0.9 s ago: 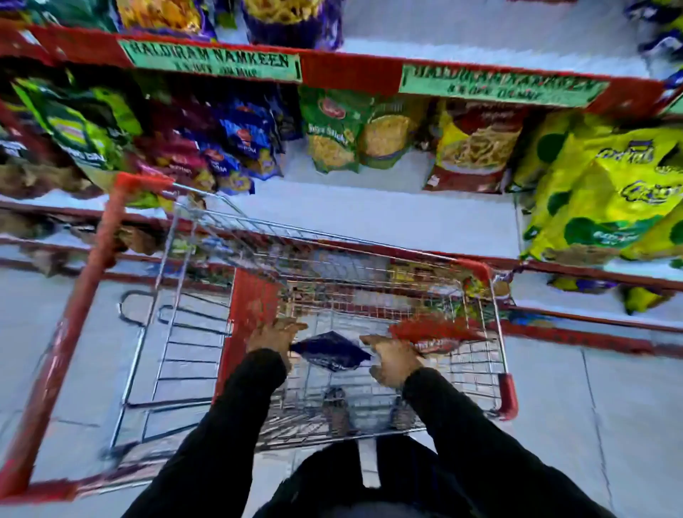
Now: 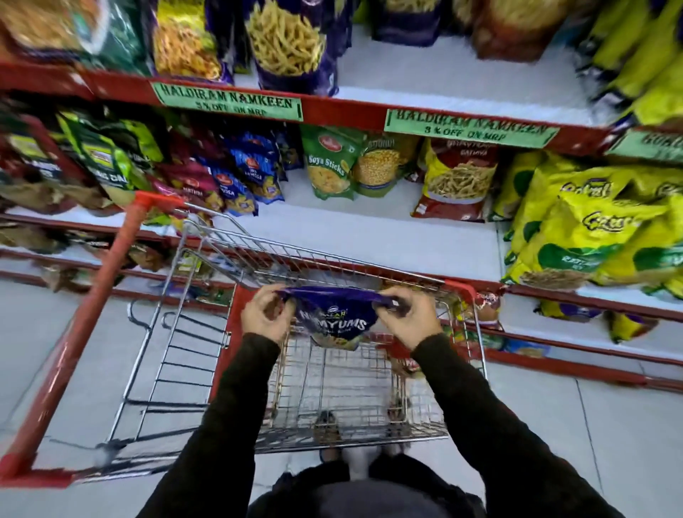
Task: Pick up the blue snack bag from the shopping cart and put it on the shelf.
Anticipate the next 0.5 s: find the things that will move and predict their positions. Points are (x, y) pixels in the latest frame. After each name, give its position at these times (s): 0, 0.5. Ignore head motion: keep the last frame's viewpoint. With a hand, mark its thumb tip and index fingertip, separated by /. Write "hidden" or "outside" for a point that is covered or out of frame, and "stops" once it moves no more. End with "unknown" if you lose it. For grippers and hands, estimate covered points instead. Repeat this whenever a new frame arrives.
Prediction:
blue Numyums snack bag: (335, 316) (398, 174)
left hand: (291, 304)/(290, 293) (335, 116)/(330, 108)
right hand: (376, 312)/(372, 299) (472, 117)/(476, 114)

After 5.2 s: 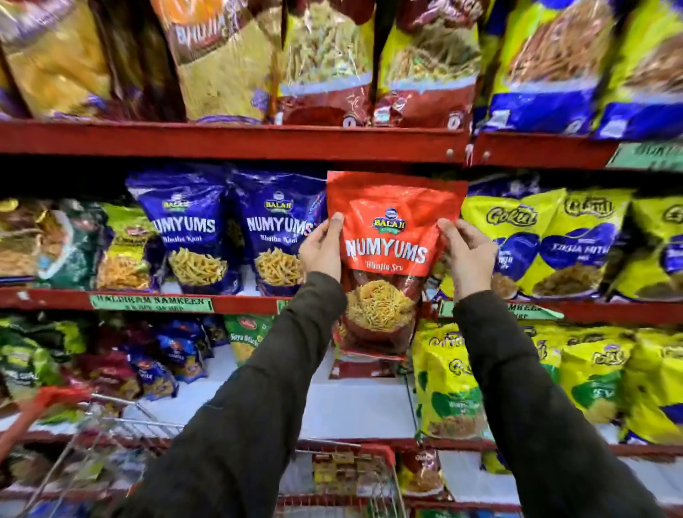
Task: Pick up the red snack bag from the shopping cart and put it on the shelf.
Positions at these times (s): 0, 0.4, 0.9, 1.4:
red Numyums snack bag: (385, 262) (395, 221) (377, 211) (377, 218)
left hand: (344, 218)/(351, 225) (351, 186)/(354, 194) (343, 196)/(332, 203) (347, 233)/(349, 243)
right hand: (438, 223)/(440, 228) (431, 185)/(427, 187) (405, 200)/(404, 202) (408, 236)/(400, 245)

